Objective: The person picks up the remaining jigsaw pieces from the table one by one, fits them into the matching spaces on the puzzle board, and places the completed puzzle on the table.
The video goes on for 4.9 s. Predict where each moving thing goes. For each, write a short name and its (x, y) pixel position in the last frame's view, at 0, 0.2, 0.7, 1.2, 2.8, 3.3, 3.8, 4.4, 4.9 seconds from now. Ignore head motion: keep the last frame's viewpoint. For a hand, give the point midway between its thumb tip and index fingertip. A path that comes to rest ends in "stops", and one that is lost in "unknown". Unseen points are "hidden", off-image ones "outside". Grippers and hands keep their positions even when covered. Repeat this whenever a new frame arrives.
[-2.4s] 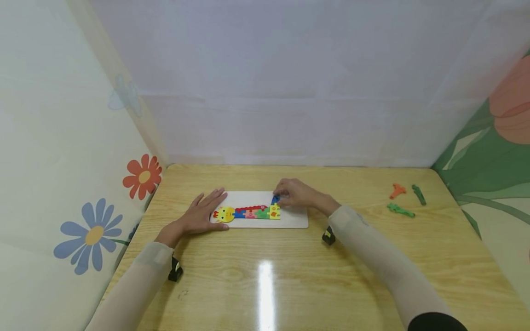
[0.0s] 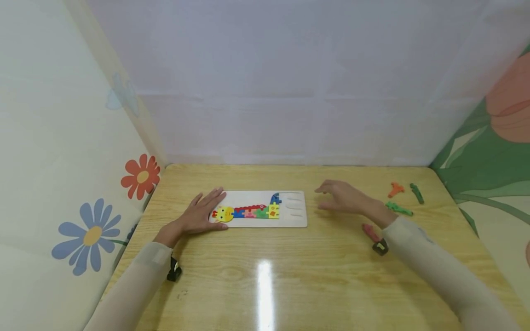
right hand: (308, 199) (313, 200) (326, 204) (338, 210) (360, 234) (361, 234) (360, 233) (358, 231) (356, 230)

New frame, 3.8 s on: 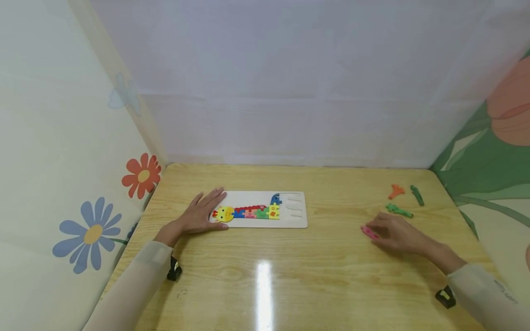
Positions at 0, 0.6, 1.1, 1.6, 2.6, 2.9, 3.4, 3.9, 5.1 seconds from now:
long pink puzzle piece: (372, 234) (370, 233) (370, 233) (368, 233) (354, 225) (349, 222) (340, 217) (331, 215) (315, 215)
right hand: (360, 235) (358, 232) (356, 231) (353, 231) (339, 225) (335, 222) (325, 217) (317, 216) (301, 216)

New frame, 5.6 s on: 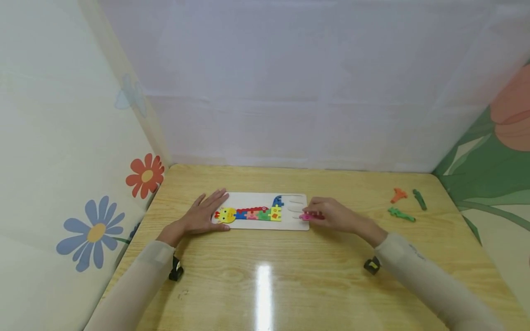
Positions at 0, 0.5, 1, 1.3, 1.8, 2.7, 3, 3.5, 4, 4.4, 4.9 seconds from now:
long pink puzzle piece: (311, 217) (304, 217) (299, 216) (297, 216) (293, 215) stops
right hand: (297, 218) (290, 217) (285, 217) (283, 216) (279, 216) stops

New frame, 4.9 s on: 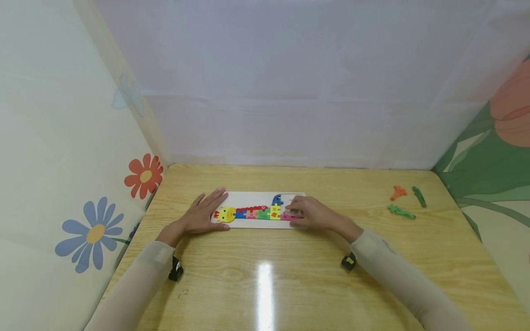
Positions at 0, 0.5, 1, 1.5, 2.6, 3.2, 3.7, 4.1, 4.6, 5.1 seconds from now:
right hand: (279, 217) (283, 216) (288, 215) (298, 215) (321, 215) (332, 212) (340, 212) (346, 212) (354, 211) (362, 209)

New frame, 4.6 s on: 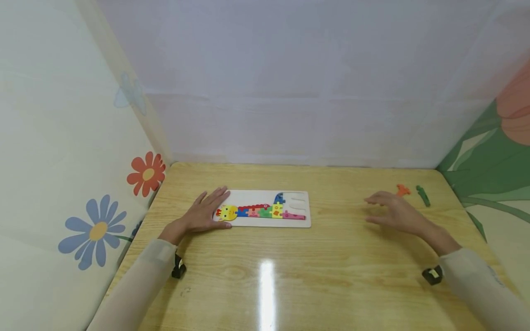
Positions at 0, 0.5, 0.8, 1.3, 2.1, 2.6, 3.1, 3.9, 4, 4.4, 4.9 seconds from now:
right hand: (357, 210) (365, 208) (371, 208) (381, 208) (388, 210) stops

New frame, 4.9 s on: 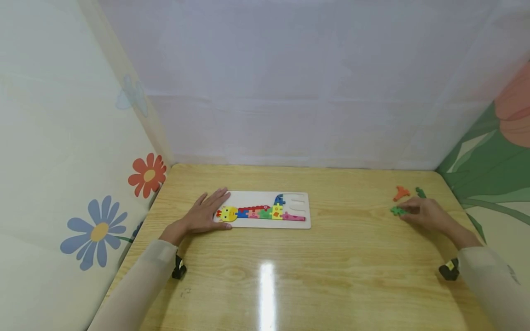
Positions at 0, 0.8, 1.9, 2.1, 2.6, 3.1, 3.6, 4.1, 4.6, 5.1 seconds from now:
light green puzzle piece: (402, 212) (402, 213) (398, 211) (397, 210) (394, 210) (391, 209) (386, 208) (381, 207) (374, 207) (369, 207)
right hand: (391, 213) (389, 214) (385, 212) (385, 212) (382, 211) (378, 210) (373, 210) (368, 210) (361, 209) (355, 209)

